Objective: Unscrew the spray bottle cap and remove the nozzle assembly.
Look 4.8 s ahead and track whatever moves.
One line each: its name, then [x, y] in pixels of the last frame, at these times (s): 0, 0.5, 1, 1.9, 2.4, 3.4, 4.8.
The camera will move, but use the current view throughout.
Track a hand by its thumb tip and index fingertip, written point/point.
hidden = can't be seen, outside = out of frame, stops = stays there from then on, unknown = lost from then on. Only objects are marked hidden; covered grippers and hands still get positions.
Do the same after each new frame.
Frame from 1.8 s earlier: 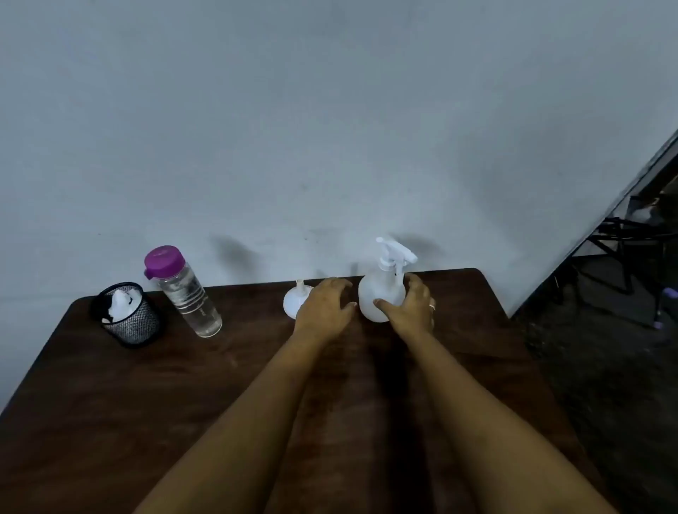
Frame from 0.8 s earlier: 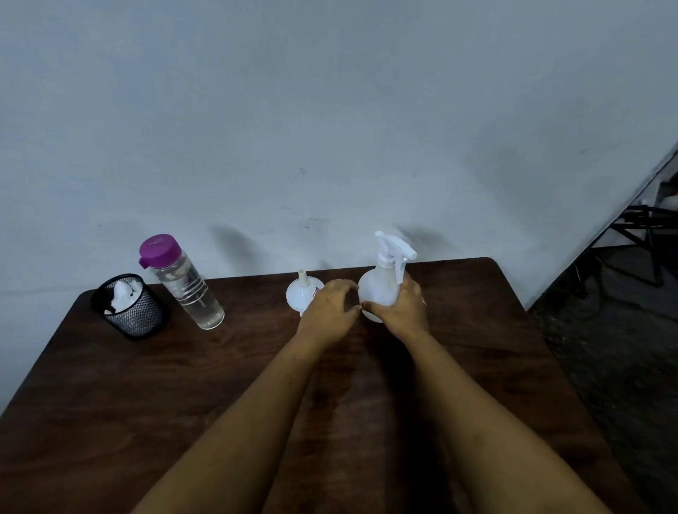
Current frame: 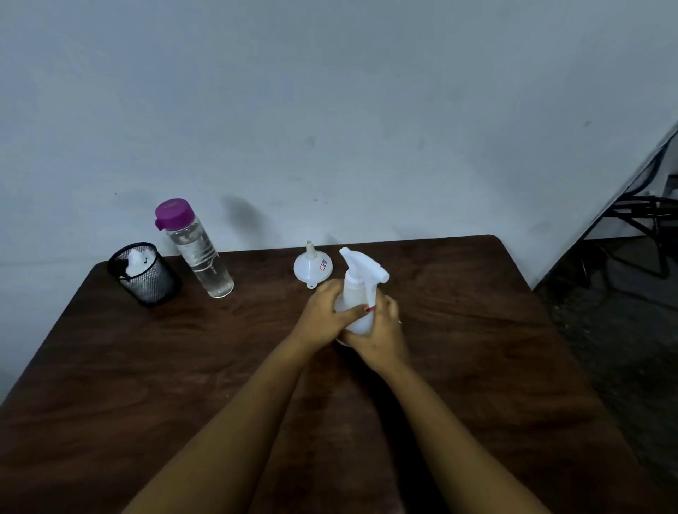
translucent white spray bottle: [356, 311] [332, 360] [292, 467] [272, 475] [275, 468] [274, 468] [277, 462]
white spray nozzle with tube: [362, 267] [334, 301] [281, 395] [242, 406] [241, 413] stops
left hand: [370, 306]/[359, 286] [344, 351]/[332, 316] [301, 435]/[304, 422] [287, 454]/[294, 408] [288, 450]/[292, 419] [287, 457]/[292, 408] [289, 450]/[295, 401]
right hand: [332, 328]/[364, 287] [306, 375]/[346, 328] [288, 432]/[296, 423] [246, 430]/[243, 421] [251, 455]/[261, 401] [245, 449]/[269, 390] [242, 436]/[266, 403]

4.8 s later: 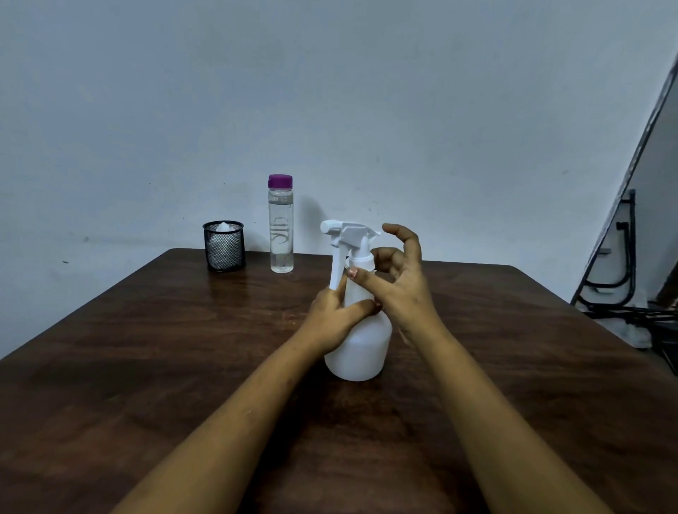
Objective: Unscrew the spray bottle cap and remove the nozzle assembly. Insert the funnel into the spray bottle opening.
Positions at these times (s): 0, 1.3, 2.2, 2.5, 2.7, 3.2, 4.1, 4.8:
translucent white spray bottle: [359, 335] [363, 323] [364, 311] [369, 311] [370, 310] [371, 306] [378, 304] [378, 304]
white spray nozzle with tube: [353, 236] [368, 208] [470, 46] [535, 26] [572, 127] [461, 309] [448, 350] [450, 363]
left hand: [380, 301]/[379, 279] [374, 290]/[354, 286] [381, 283]/[352, 265] [385, 283]/[357, 265] [386, 288]/[356, 266] [389, 314]/[357, 257] [392, 316]/[363, 264] [395, 315]/[361, 261]
right hand: [348, 270]/[379, 226] [360, 235]/[377, 194] [440, 81]/[454, 29] [497, 75]/[528, 1] [545, 146]/[606, 78] [475, 298]/[465, 292] [496, 349]/[470, 343] [432, 316]/[434, 309]

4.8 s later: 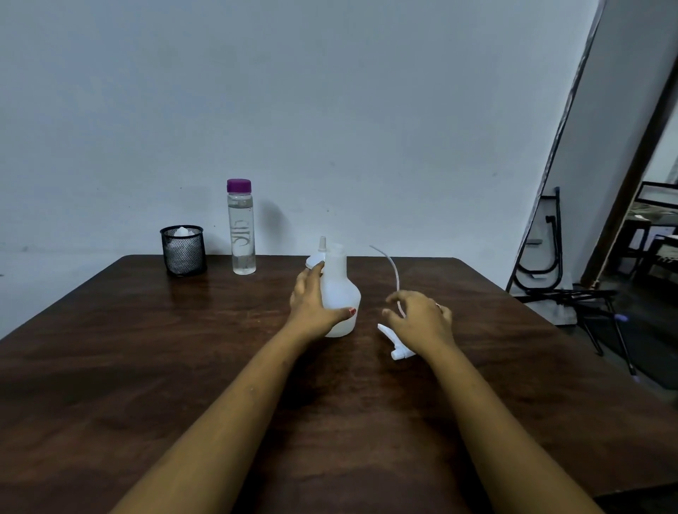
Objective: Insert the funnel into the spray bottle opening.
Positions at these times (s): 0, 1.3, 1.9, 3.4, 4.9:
translucent white spray bottle: [338, 298] [322, 292] [322, 292] [277, 284] [299, 293]
white plastic funnel: [317, 256] [317, 256] [317, 256] [317, 257] [320, 203]
clear water bottle: [242, 233] [242, 233] [221, 251] [197, 277] [197, 277]
purple bottle cap: [239, 185] [239, 185] [214, 193] [187, 209] [187, 209]
left hand: [352, 306]/[320, 260] [248, 237]/[220, 226] [234, 254]/[223, 241] [295, 284]/[260, 260] [313, 293]/[283, 266]
right hand: [385, 305]/[386, 299] [240, 296]/[246, 299] [243, 296]/[246, 299] [322, 270]/[320, 271] [342, 178]/[305, 218]

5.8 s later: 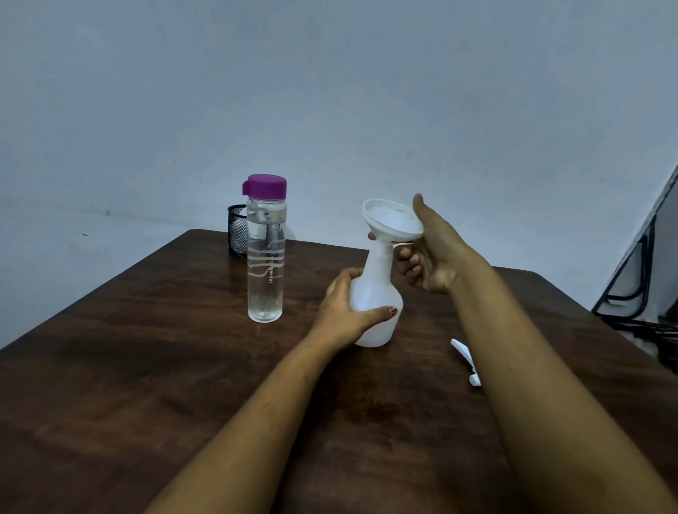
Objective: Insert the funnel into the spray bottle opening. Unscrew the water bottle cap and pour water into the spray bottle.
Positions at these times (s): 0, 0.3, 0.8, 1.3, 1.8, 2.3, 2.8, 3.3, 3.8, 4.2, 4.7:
clear water bottle: [266, 261] [266, 261] [266, 261] [266, 261] [272, 265] [308, 304] [312, 305] [323, 303] [338, 304] stops
purple bottle cap: [266, 187] [266, 187] [266, 187] [266, 187] [273, 191] [314, 213] [327, 213] [327, 211] [347, 214] stops
left hand: [393, 306]/[364, 271] [392, 307]/[366, 270] [393, 314]/[374, 275] [317, 269]/[327, 214] [290, 262]/[275, 250] [293, 254]/[324, 260] [336, 203]/[342, 199] [354, 206]/[332, 198] [375, 237]/[355, 197] [375, 234]/[334, 175] [351, 216]/[351, 183]
right hand: [417, 194]/[371, 240] [429, 195]/[376, 241] [376, 247]/[371, 250] [373, 267]/[382, 248] [332, 268]/[340, 286] [294, 294]/[300, 265] [295, 287]/[303, 263] [293, 281]/[317, 252] [312, 284]/[337, 243] [314, 288]/[334, 249] [308, 283]/[333, 254]

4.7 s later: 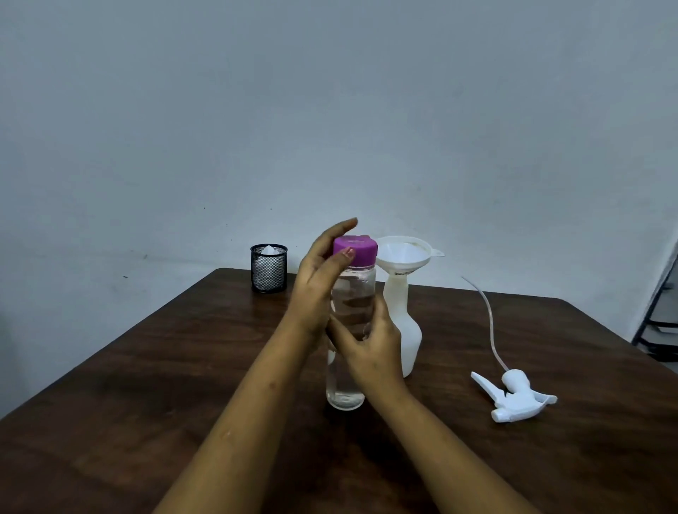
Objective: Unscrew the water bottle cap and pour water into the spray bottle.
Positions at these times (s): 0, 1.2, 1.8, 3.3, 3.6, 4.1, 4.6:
translucent white spray bottle: [403, 331] [403, 331] [403, 331] [403, 331] [389, 334] [370, 340] [370, 340]
clear water bottle: [350, 336] [350, 333] [349, 332] [362, 309] [460, 269] [468, 267] [459, 243]
purple bottle cap: [355, 251] [354, 247] [354, 247] [271, 365] stops
left hand: [358, 253]/[358, 222] [391, 243]/[353, 206] [373, 248]/[363, 211] [324, 336]/[310, 311] [420, 281]/[396, 253] [383, 272]/[380, 263] [382, 274]/[383, 271]
right hand: [321, 316]/[345, 288] [326, 312]/[346, 286] [322, 312]/[348, 285] [333, 286]/[356, 273] [426, 243]/[447, 234] [443, 270]/[453, 238] [449, 255]/[430, 217]

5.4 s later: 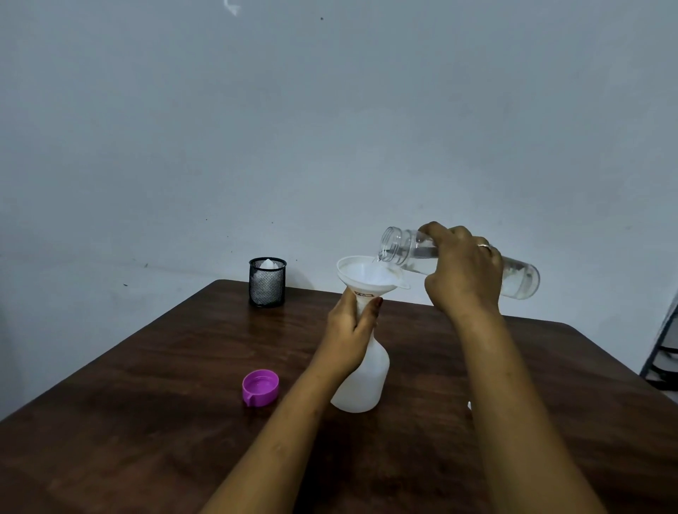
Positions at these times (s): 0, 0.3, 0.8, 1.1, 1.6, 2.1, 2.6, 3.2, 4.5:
clear water bottle: [460, 264] [465, 262] [471, 260] [469, 259] [473, 257] [477, 256] stops
right hand: [451, 267]/[425, 227] [454, 265]/[429, 224] [457, 266]/[435, 222] [454, 265]/[432, 221] [459, 265]/[435, 220] [462, 263]/[437, 218] stops

